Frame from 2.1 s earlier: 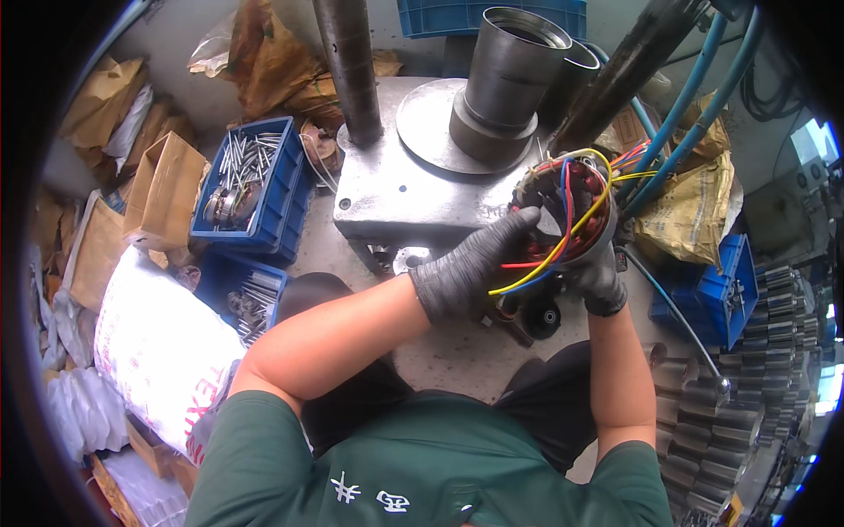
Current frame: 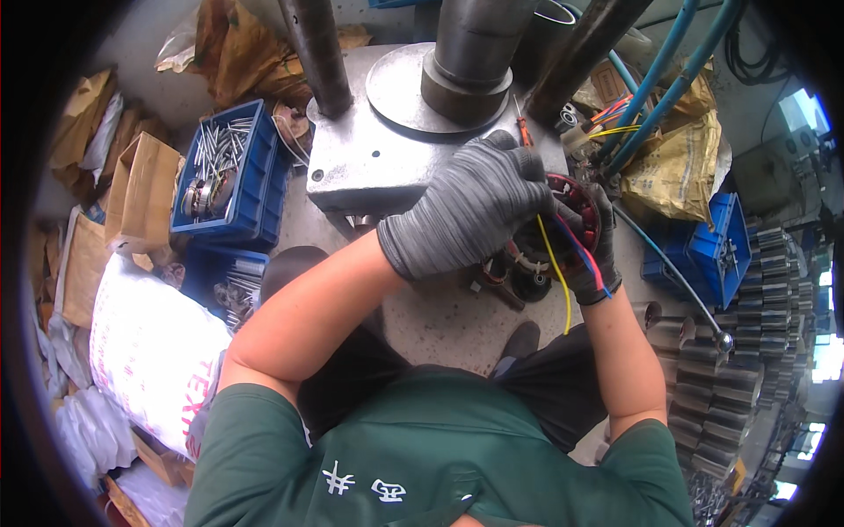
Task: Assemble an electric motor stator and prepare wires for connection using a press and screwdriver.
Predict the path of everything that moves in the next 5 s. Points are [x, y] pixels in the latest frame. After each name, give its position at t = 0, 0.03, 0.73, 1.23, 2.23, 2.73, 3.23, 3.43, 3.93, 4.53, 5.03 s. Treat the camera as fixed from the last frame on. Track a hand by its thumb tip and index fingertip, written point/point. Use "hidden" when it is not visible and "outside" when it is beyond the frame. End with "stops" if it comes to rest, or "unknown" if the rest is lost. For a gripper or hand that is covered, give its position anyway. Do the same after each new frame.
motor stator with red windings and coloured wires: [561, 221] [560, 224] [541, 230] [542, 224] [545, 206] [549, 216] [520, 232] [524, 216] [566, 193] [571, 201] [594, 179]
left hand: [530, 211]/[550, 201] [531, 210]/[551, 203] [515, 213]/[521, 167] [533, 219]/[535, 171] [519, 183]/[507, 145] [531, 194]/[537, 166] [514, 196]/[516, 169] [523, 190]/[525, 148] [553, 258]/[536, 130] [546, 264]/[560, 171] [547, 243]/[575, 165]
right hand: [600, 186]/[538, 184] [601, 187]/[538, 185] [589, 192]/[525, 188] [587, 187]/[523, 179] [602, 190]/[542, 165] [601, 201]/[544, 175] [563, 211]/[516, 191] [577, 199]/[524, 178] [598, 201]/[564, 158] [602, 214]/[555, 165] [580, 202]/[551, 135]

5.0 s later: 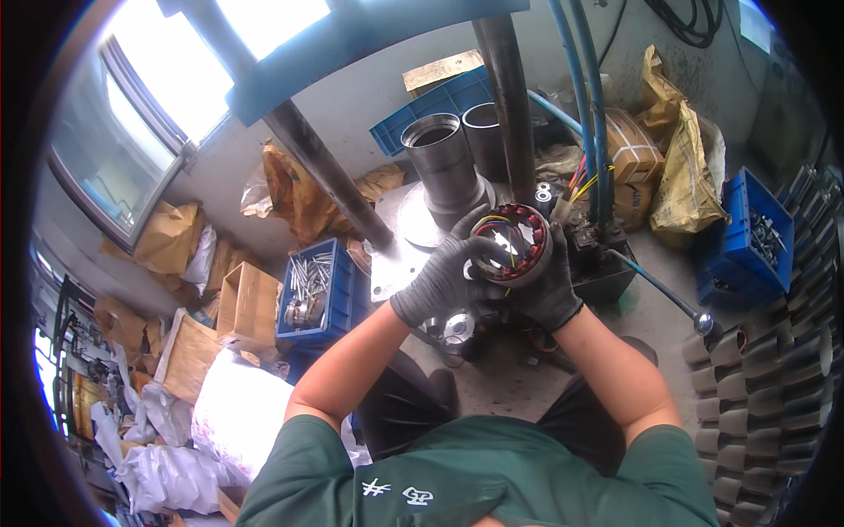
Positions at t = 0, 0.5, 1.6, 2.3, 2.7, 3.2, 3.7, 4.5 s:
motor stator with red windings and coloured wires: [510, 245] [435, 112] [429, 118] [432, 118] [425, 122] [425, 122] hidden hidden
left hand: [502, 300]/[503, 241] [430, 149]/[421, 132] [427, 138]/[418, 127] [439, 139]/[427, 123] [397, 125]/[365, 103] [374, 390]/[370, 387] [408, 458]/[411, 459] [401, 514]/[403, 511]
right hand: [500, 264]/[490, 225] [522, 222]/[492, 235] [479, 283]/[473, 269] [475, 297]/[495, 290] [503, 320]/[501, 317] [536, 321]/[523, 315] [586, 324]/[575, 310] [607, 322]/[598, 316]

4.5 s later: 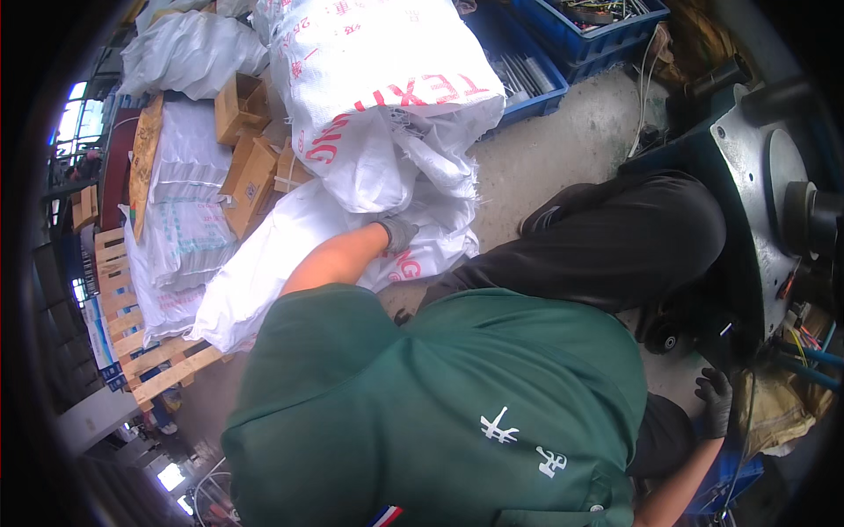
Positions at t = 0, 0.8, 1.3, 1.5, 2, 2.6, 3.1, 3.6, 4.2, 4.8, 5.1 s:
steel cylindrical sleeve: hidden hidden hidden hidden [484, 222] [561, 141] [562, 131] [606, 146] [604, 144] [591, 151] [582, 128]
crumpled grey wrapping paper: hidden hidden hidden hidden [488, 219] [555, 130] [562, 127] [596, 146] [596, 149] [579, 155] [580, 143]
partly empty white woven sack: [310, 257] [293, 263] [341, 257] [351, 258] [320, 228] stops
left hand: [400, 242]/[403, 237] [368, 266]/[371, 260] [397, 235]/[403, 230] [390, 232]/[396, 226] [468, 189]/[469, 188] [559, 140]/[560, 135] [568, 158]/[570, 122] [585, 160]/[581, 126] [574, 144]/[572, 151] [542, 147]/[547, 151] [555, 134]/[570, 143]
right hand: [704, 385]/[706, 372] [705, 388]/[707, 378] [697, 393]/[700, 382] [699, 394]/[704, 382] [699, 389]/[703, 377] [692, 359]/[699, 338] [645, 224]/[646, 211] [623, 177]/[622, 171] [624, 149]/[618, 151] [612, 152]/[611, 148] [593, 149]/[590, 137]

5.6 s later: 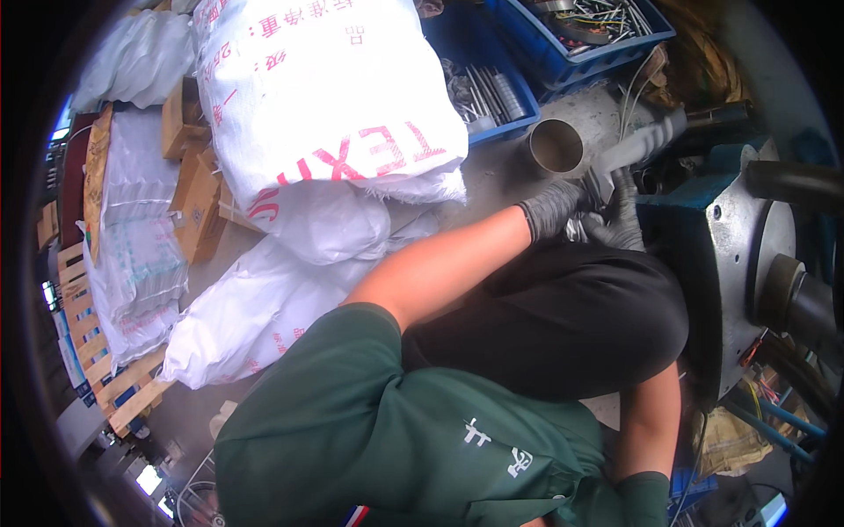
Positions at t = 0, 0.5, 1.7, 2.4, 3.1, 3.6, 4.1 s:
steel cylindrical sleeve: hidden hidden [559, 210] [527, 215] [508, 191] [526, 200] [597, 131]
crumpled grey wrapping paper: [620, 165] [585, 209] [602, 213] [569, 209] [572, 198] [611, 293] [631, 372]
partly empty white woven sack: [257, 310] [277, 297] [260, 315] stops
left hand: [586, 203]/[591, 199] [476, 212]/[466, 205] [541, 246]/[552, 220] [506, 157]/[508, 161] [569, 189]/[582, 176] [509, 194]/[500, 190] [539, 192]/[542, 193]
right hand: [587, 205]/[623, 164] [569, 253]/[570, 233] [582, 228]/[579, 213] [560, 214]/[556, 202] [577, 206]/[574, 192] [614, 270]/[616, 263] [635, 349]/[644, 338]

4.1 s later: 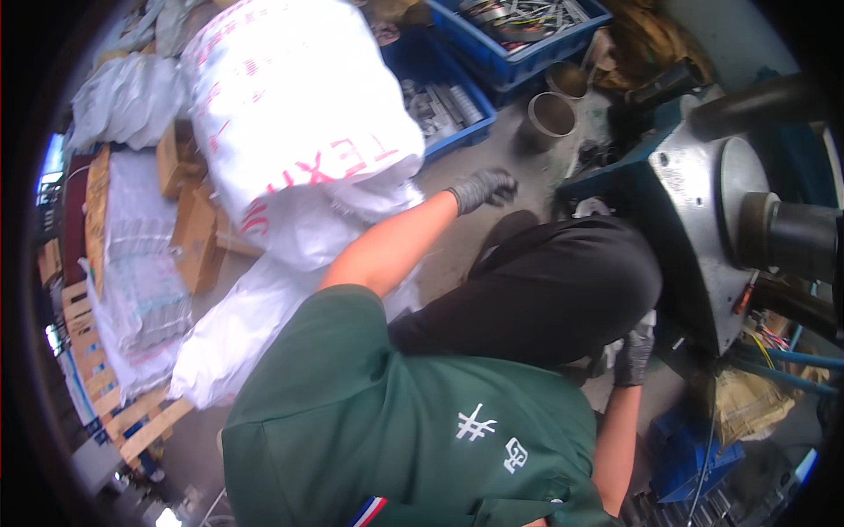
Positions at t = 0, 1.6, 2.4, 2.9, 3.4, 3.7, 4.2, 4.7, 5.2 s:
steel cylindrical sleeve: hidden hidden hidden hidden hidden [393, 252] [446, 214] [448, 208] [507, 147]
crumpled grey wrapping paper: [625, 343] [597, 344] [584, 345] [587, 346] [590, 336] [609, 332] [647, 382] [646, 375] [662, 374]
partly empty white woven sack: [257, 329] [254, 320] [273, 316] [282, 320] [307, 317] [280, 292] stops
left hand: [507, 185]/[511, 187] [316, 314]/[313, 307] [327, 307]/[319, 298] [330, 301]/[324, 294] [364, 299]/[372, 288] [408, 250]/[422, 247] [475, 179]/[477, 176] [429, 224]/[427, 194] [479, 129]/[479, 119]
right hand: [625, 319]/[633, 307] [608, 330]/[610, 321] [598, 332]/[600, 323] [597, 331]/[599, 323] [596, 324]/[598, 314] [619, 324]/[622, 314] [658, 387]/[662, 372] [656, 382]/[664, 371] [669, 379]/[680, 360]

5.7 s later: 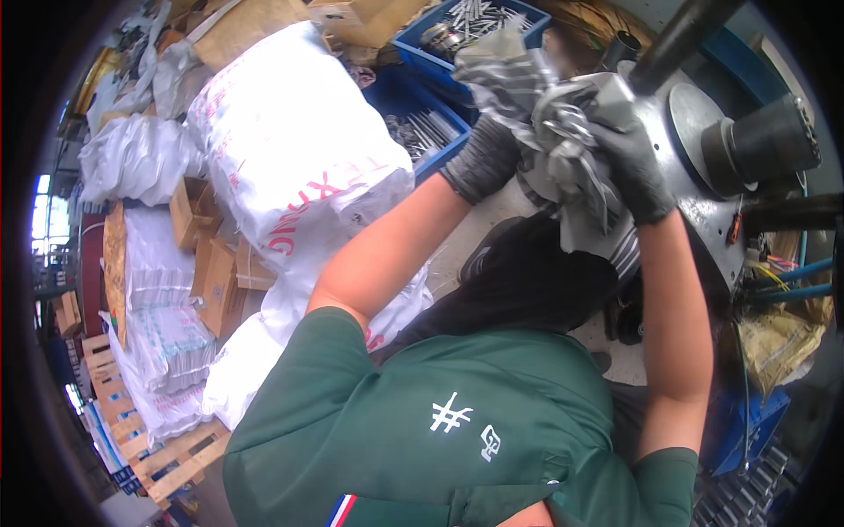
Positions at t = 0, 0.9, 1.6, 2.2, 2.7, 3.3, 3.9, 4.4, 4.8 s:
steel cylindrical sleeve: [538, 182] [492, 156] stops
steel cylindrical sleeve in grey paper: hidden hidden hidden hidden hidden hidden hidden [432, 243] [452, 240]
crumpled grey wrapping paper: [564, 138] [582, 115] [576, 124] [571, 138] [580, 127] [561, 119] [565, 120] [561, 127] [550, 121]
partly empty white woven sack: [290, 323] [276, 349] [278, 358] [274, 351] [270, 350] [292, 343] [330, 335] [370, 309] [370, 309]
left hand: [548, 134]/[556, 111] [378, 297]/[385, 285] [360, 329]/[367, 321] [348, 329]/[355, 324] [328, 365]/[335, 361] [311, 339]/[319, 336] [389, 322]/[393, 316] [455, 223]/[457, 212] [440, 249]/[456, 228]
right hand: [583, 122]/[578, 102] [592, 92]/[578, 93] [571, 110]/[558, 109] [580, 99]/[548, 79] [579, 107]/[571, 95] [554, 114]/[554, 128] [585, 91]/[581, 97] [580, 94]/[572, 103] [573, 81]/[565, 87]

